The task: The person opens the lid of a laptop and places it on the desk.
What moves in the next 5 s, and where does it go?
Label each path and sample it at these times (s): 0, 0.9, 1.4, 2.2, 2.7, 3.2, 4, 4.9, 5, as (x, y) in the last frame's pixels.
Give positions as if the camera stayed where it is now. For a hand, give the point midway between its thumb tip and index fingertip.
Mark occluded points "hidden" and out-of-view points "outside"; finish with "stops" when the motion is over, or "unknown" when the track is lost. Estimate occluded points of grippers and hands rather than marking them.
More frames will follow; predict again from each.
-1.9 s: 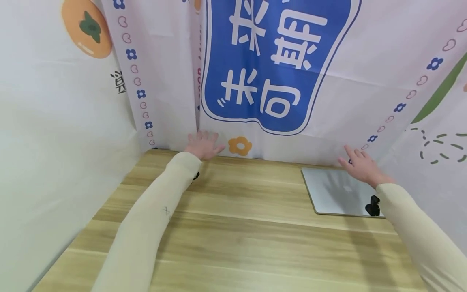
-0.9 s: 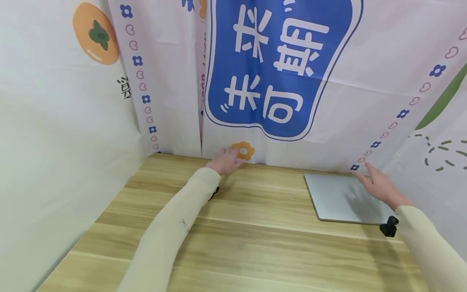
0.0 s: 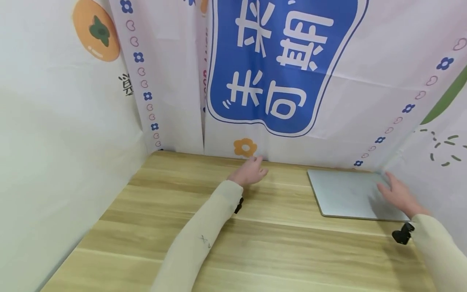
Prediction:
left hand: (260, 163) (286, 179) (301, 186) (314, 192) (312, 196) (312, 200) (308, 201) (304, 202) (303, 201)
right hand: (375, 175) (382, 187) (384, 190) (382, 196) (379, 193) (380, 193) (379, 194) (375, 195) (375, 195)

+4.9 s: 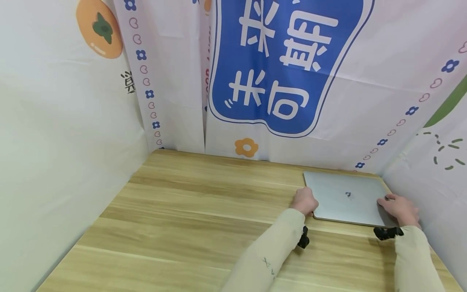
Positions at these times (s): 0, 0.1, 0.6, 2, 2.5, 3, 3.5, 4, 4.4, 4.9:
silver laptop: (348, 196) (348, 196) (347, 197) (345, 198) (340, 198) (335, 197) (330, 196) (327, 195) (323, 195) (320, 195)
left hand: (305, 203) (304, 202) (302, 202) (297, 198) (293, 201) (288, 201) (284, 200) (280, 199) (277, 199) (275, 198)
right hand: (377, 197) (376, 197) (376, 198) (371, 200) (368, 200) (362, 200) (357, 200) (352, 199) (348, 199) (345, 197)

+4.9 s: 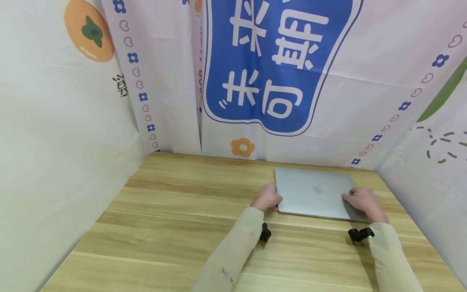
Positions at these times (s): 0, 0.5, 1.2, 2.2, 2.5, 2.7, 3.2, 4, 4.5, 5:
silver laptop: (317, 192) (314, 192) (309, 192) (302, 192) (299, 193) (298, 193) (294, 194) (285, 195) (279, 195) (277, 195)
left hand: (271, 198) (268, 198) (263, 197) (255, 192) (253, 193) (251, 194) (246, 195) (238, 195) (234, 197) (231, 198)
right hand: (341, 194) (339, 193) (334, 192) (326, 191) (324, 192) (322, 193) (317, 193) (309, 194) (304, 194) (301, 195)

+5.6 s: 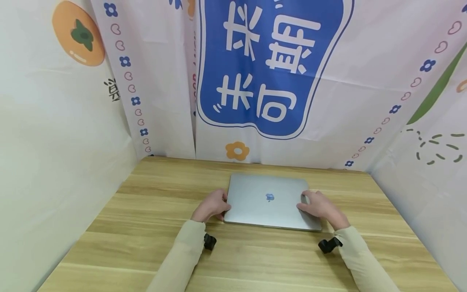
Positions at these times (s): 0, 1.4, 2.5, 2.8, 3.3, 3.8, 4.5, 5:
silver laptop: (270, 200) (263, 203) (257, 206) stops
left hand: (222, 203) (213, 209) (208, 213) (209, 214) (208, 208) (213, 209) (209, 215) (209, 214)
right hand: (294, 199) (286, 204) (279, 207) (279, 208) (274, 217) (246, 229) (239, 230) (242, 228)

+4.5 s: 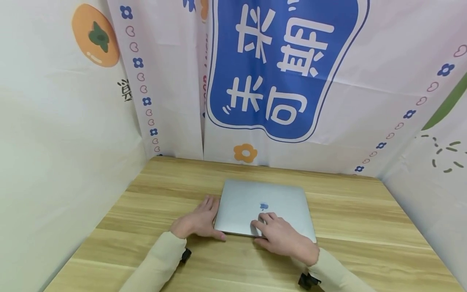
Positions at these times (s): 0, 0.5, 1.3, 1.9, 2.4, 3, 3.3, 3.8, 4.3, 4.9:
right hand: (247, 232) (249, 230) (251, 227) (250, 229) (251, 229) (246, 230) (246, 230) (253, 236) (260, 235) (264, 229)

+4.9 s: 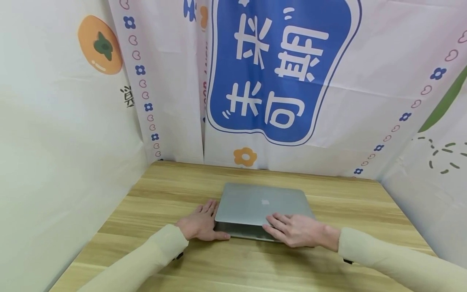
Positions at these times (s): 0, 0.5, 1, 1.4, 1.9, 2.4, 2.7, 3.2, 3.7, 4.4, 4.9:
silver laptop: (266, 210) (266, 211) (266, 211) (266, 212) (266, 211) (266, 208) (266, 207) (266, 206) (267, 203) stops
right hand: (264, 231) (267, 219) (271, 210) (272, 200) (273, 189) (274, 181) (274, 180) (274, 177) (275, 172) (275, 163) (275, 159)

